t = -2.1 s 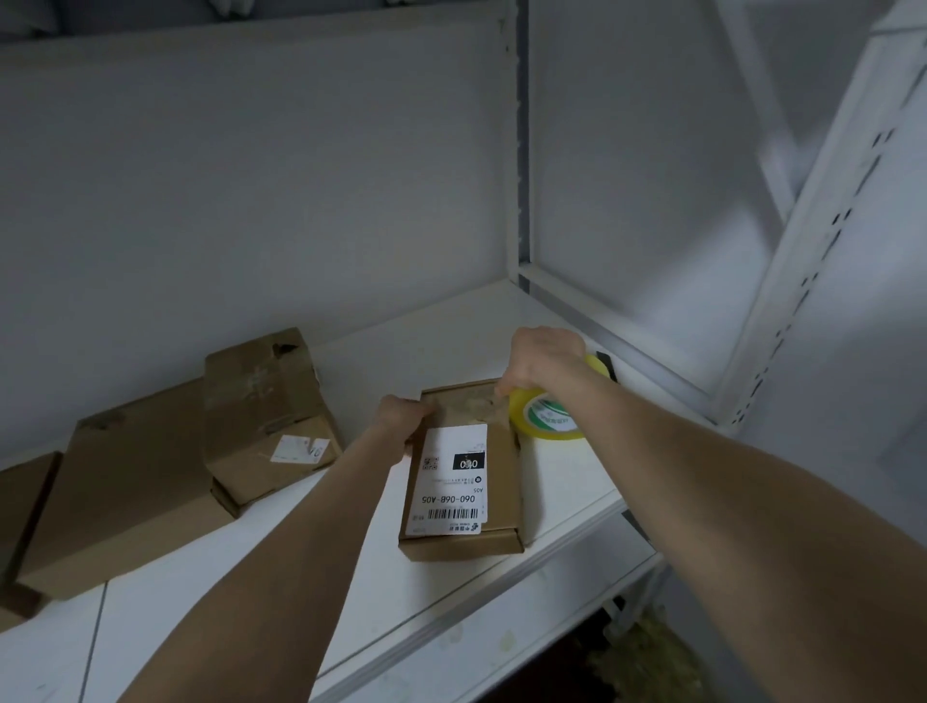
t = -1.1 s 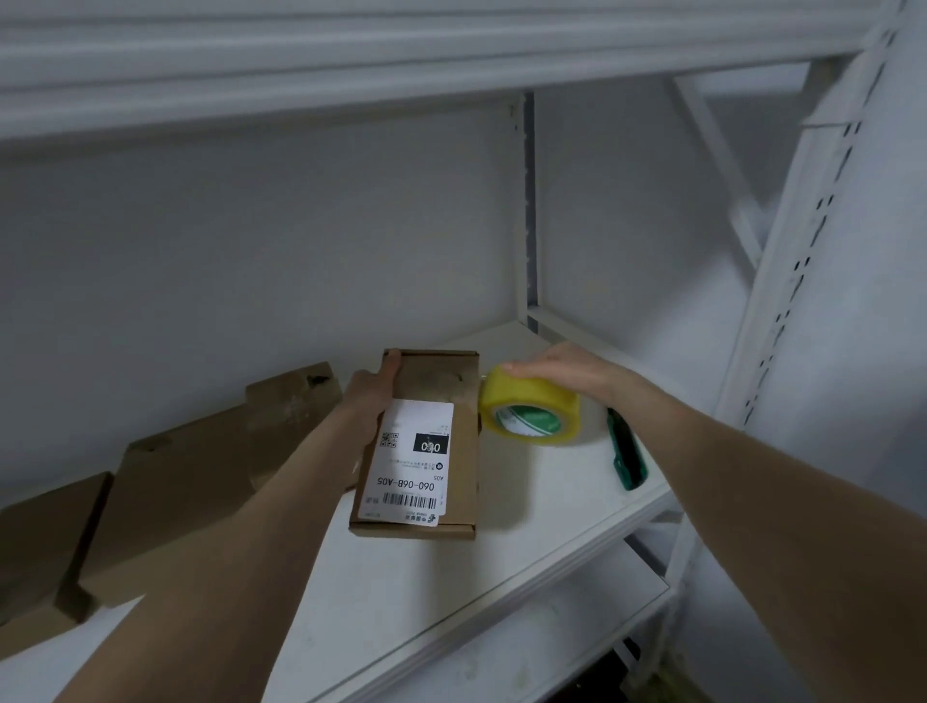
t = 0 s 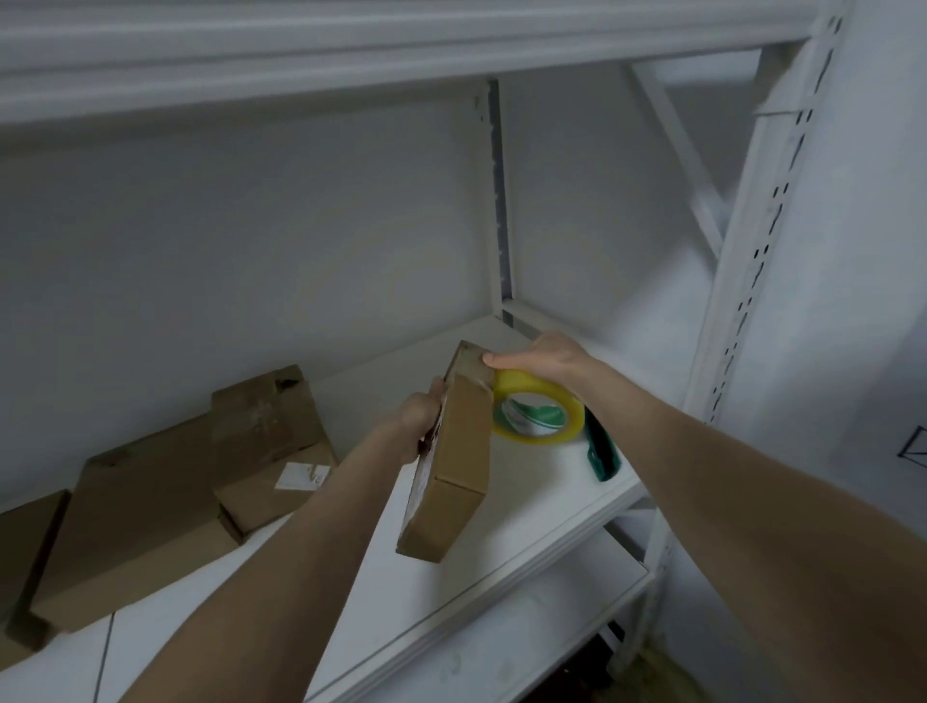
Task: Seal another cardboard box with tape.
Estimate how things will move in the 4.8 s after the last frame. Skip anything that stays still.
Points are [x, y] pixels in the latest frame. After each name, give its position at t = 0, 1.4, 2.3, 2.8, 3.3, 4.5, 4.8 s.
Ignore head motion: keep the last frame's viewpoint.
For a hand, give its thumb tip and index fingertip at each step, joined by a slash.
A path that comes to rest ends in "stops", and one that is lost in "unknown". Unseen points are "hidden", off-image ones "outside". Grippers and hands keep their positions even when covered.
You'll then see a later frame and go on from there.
flat cardboard box with shipping label: [450, 452] [429, 474] [425, 466] [431, 453] [441, 451] [434, 460] [426, 455]
yellow tape roll: [535, 407] [520, 442] [500, 418] [541, 421] [559, 424] [537, 413] [555, 419]
left hand: [449, 377]/[458, 409] [444, 407]/[433, 383] [424, 375]/[417, 408] [412, 368]/[413, 393] [410, 370]/[415, 393] [401, 386]/[414, 422] [393, 379]/[412, 419]
right hand: [481, 359]/[516, 356] [471, 400]/[505, 410] [479, 383]/[494, 396] [486, 379]/[533, 393] [492, 375]/[542, 386] [492, 368]/[514, 380] [494, 380]/[532, 385]

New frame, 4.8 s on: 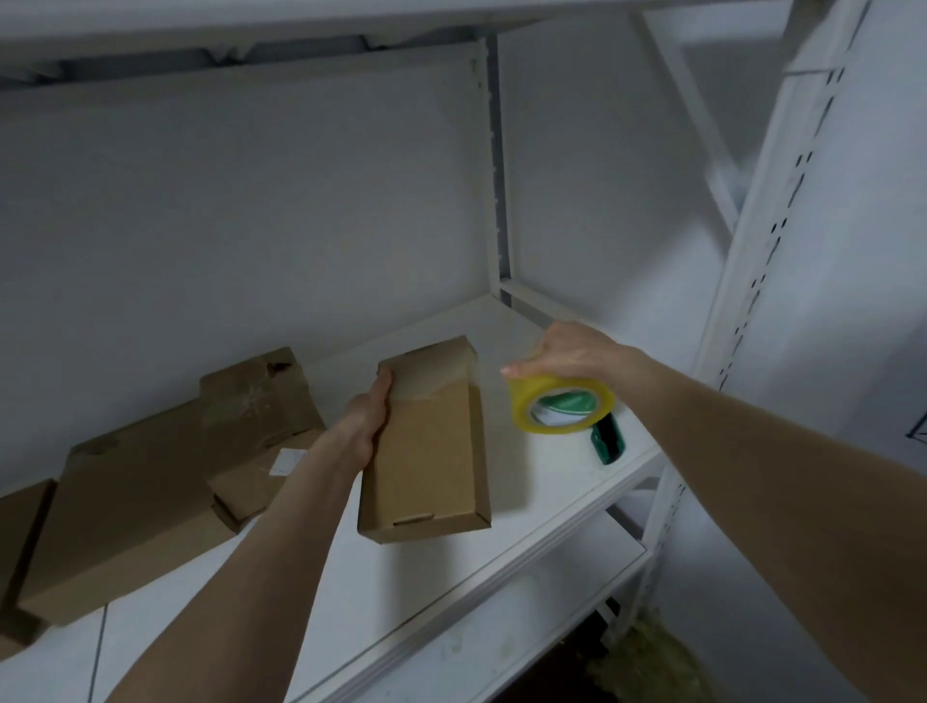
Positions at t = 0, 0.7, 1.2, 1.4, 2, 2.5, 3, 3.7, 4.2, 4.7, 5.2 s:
flat cardboard box with shipping label: [426, 441] [450, 444] [427, 467] [427, 462] [435, 446] [431, 446] [424, 457] [443, 502] [442, 471] [420, 463] [417, 451]
yellow tape roll: [561, 403] [527, 397] [511, 415] [510, 411] [532, 404] [572, 415] [557, 429] [532, 442] [537, 400] [481, 360] [513, 394]
left hand: [391, 363]/[410, 403] [435, 350]/[453, 390] [461, 394]/[462, 366] [465, 411]/[458, 373] [427, 401]/[405, 368] [418, 405]/[403, 368] [409, 418]/[394, 379] [471, 453]/[446, 418] [484, 424]/[466, 377] [470, 423]/[445, 373] [447, 411]/[424, 353]
right hand: [497, 363]/[537, 368] [477, 350]/[506, 346] [457, 374]/[492, 371] [472, 374]/[494, 382] [482, 352]/[513, 367] [502, 360]/[549, 374] [488, 391]/[529, 373] [480, 410]/[503, 397] [495, 361]/[514, 368] [424, 314]/[463, 309] [463, 355]/[499, 356]

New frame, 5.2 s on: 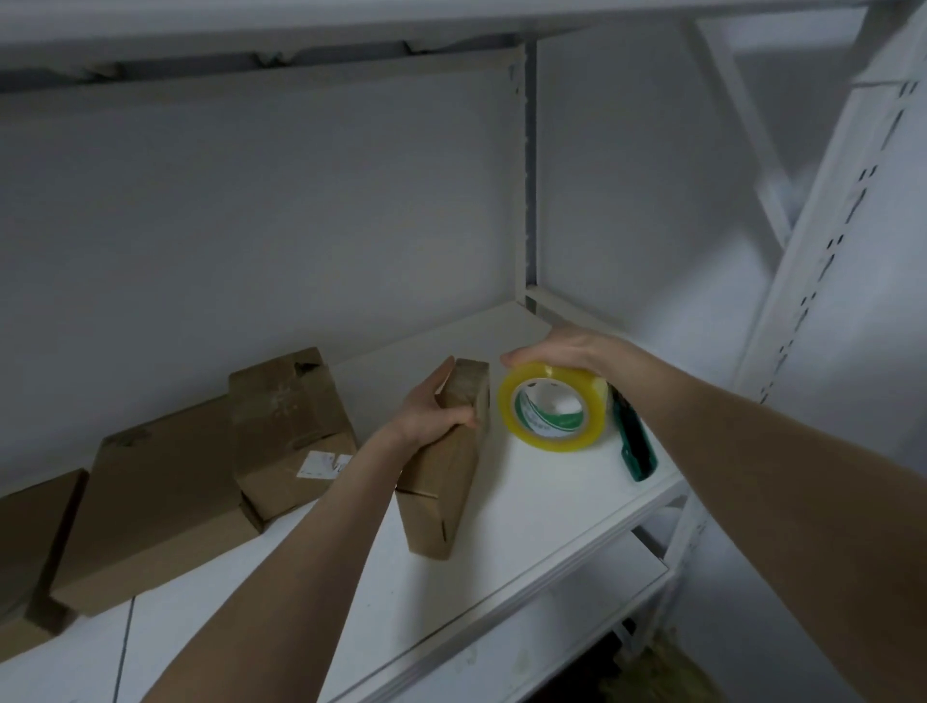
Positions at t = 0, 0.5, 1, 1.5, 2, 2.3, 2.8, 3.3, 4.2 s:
flat cardboard box with shipping label: [446, 458] [444, 457] [451, 453] [470, 461] [478, 457] [523, 450] stops
yellow tape roll: [553, 406] [564, 428] [563, 424] [550, 417] [550, 417] [550, 417] [550, 417] [564, 419] [590, 424]
green utility knife: [632, 432] [632, 432] [632, 432] [632, 432] [675, 441] [656, 351] [528, 344] [503, 363] [499, 372]
left hand: [477, 418]/[455, 358] [474, 415]/[466, 366] [469, 404]/[469, 368] [471, 399]/[461, 373] [481, 397]/[463, 363] [528, 321]/[516, 334] [483, 361]/[470, 365] [459, 402]/[458, 368] [455, 407]/[464, 371]
right hand: [496, 362]/[531, 364] [496, 396]/[538, 380] [506, 370]/[540, 379] [607, 384]/[611, 384] [616, 463]/[636, 449] [570, 358]/[578, 342] [513, 342]/[534, 338] [508, 388]/[528, 392] [519, 402]/[542, 393]

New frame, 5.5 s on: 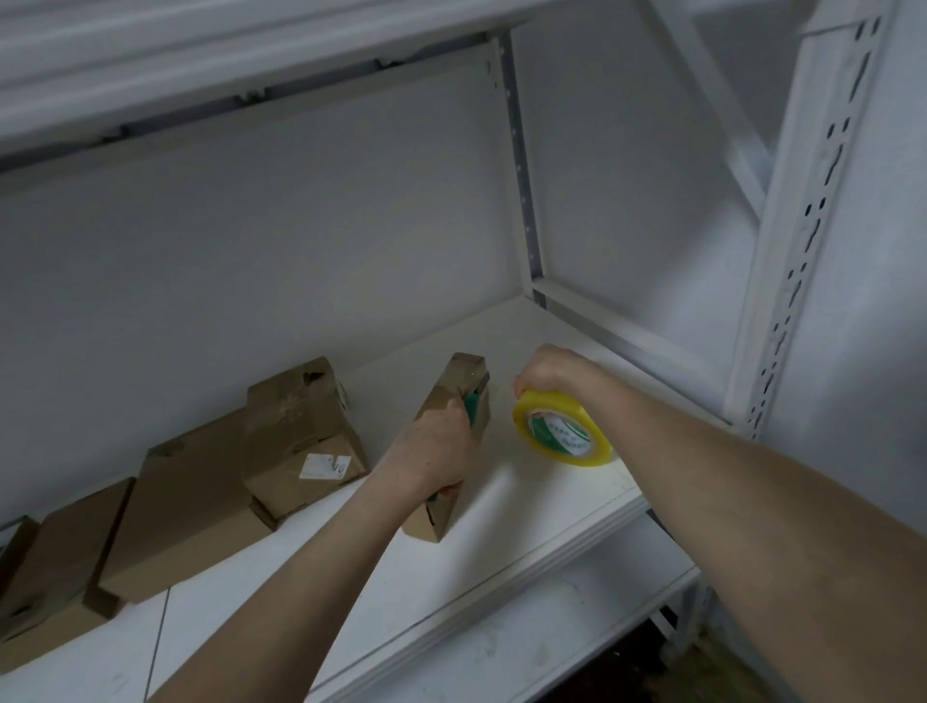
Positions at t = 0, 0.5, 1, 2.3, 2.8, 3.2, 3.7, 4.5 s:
flat cardboard box with shipping label: [449, 435] [449, 435] [449, 435] [449, 435] [449, 435] [414, 429] [406, 453] [351, 461]
yellow tape roll: [565, 428] [564, 428] [564, 429] [583, 421] [582, 399] [625, 379] [616, 397] [616, 397]
green utility knife: [469, 410] [471, 409] [469, 429] [487, 470] [487, 470] [487, 470] [487, 470] [519, 451]
left hand: [450, 441]/[457, 421] [453, 427]/[460, 413] [459, 448]/[460, 424] [520, 362]/[532, 371] [524, 349]/[534, 357] [421, 359]/[396, 341] [448, 408]/[413, 383] [422, 421]/[383, 377]
right hand: [506, 402]/[524, 396] [510, 397]/[530, 388] [510, 395]/[531, 386] [537, 365]/[537, 368] [535, 368]/[545, 344] [574, 391]/[577, 367] [476, 352]/[490, 331] [506, 449]/[522, 426]

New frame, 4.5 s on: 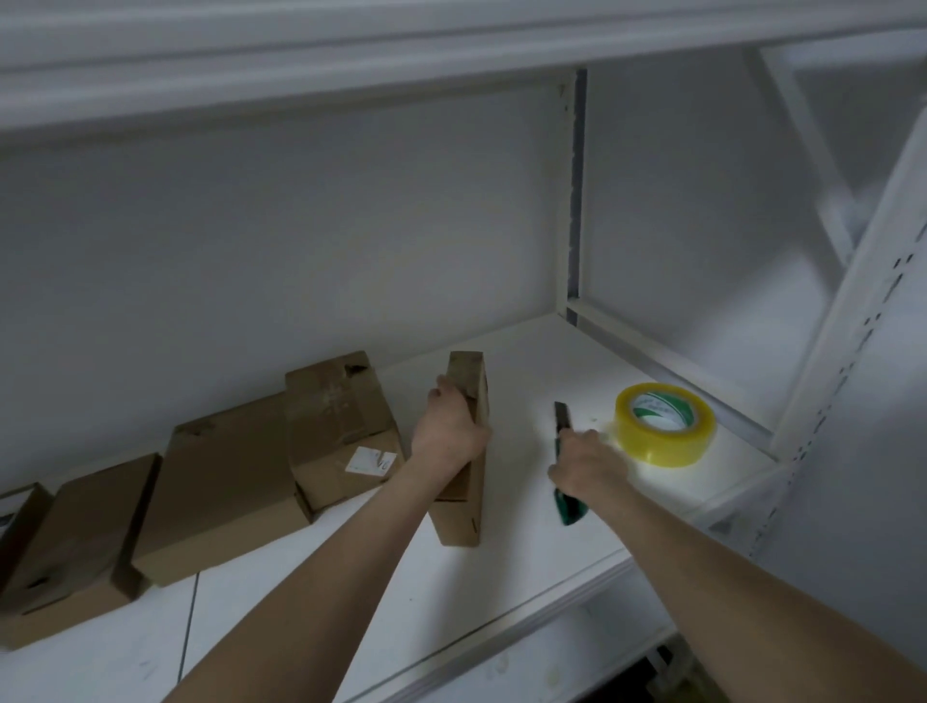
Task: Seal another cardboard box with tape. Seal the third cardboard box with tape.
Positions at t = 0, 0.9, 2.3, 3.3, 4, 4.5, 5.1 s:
flat cardboard box with shipping label: [462, 457] [505, 514] [510, 551] [509, 554] [498, 550] [448, 547] outside
left hand: [481, 425]/[441, 378] [466, 433]/[452, 429] [444, 467]/[451, 447] [448, 463]/[452, 444] [446, 502]/[443, 540] [421, 532]/[408, 499] outside
right hand: [554, 462]/[567, 440] [498, 432]/[506, 451] [457, 449]/[474, 417] [455, 455]/[476, 418] [524, 458]/[547, 476] [467, 462]/[486, 477] [12, 496]/[99, 482]

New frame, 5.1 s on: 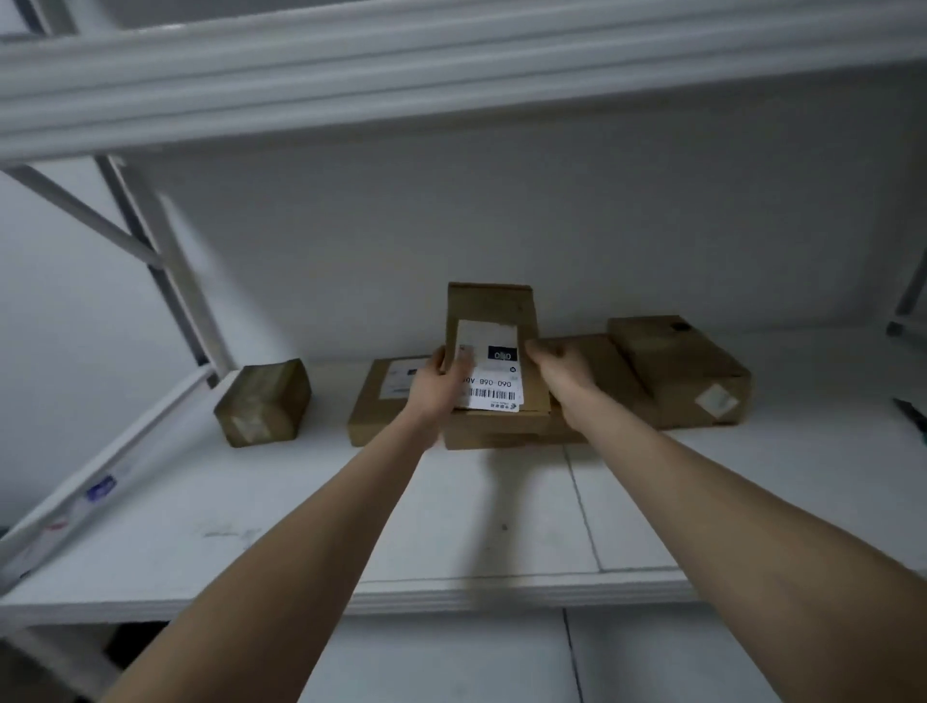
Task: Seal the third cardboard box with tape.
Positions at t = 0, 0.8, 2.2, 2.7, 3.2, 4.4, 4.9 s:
flat cardboard box with shipping label: [492, 359] [246, 381] hidden hidden hidden hidden hidden
taller cardboard box with small white sticker: [681, 370] [681, 370] [659, 374] [720, 394] [753, 433] [778, 447] [776, 432]
left hand: [472, 350]/[468, 352] [226, 381]/[226, 386] [673, 351]/[652, 340] [752, 373]/[713, 379] [726, 354]/[720, 337] [749, 378]/[741, 382] [761, 385]/[749, 393]
right hand: [526, 336]/[542, 349] [237, 387]/[255, 379] [727, 379]/[765, 374] [779, 363]/[807, 371] [831, 394]/[826, 375] [835, 378]/[849, 358] [836, 374]/[901, 360]

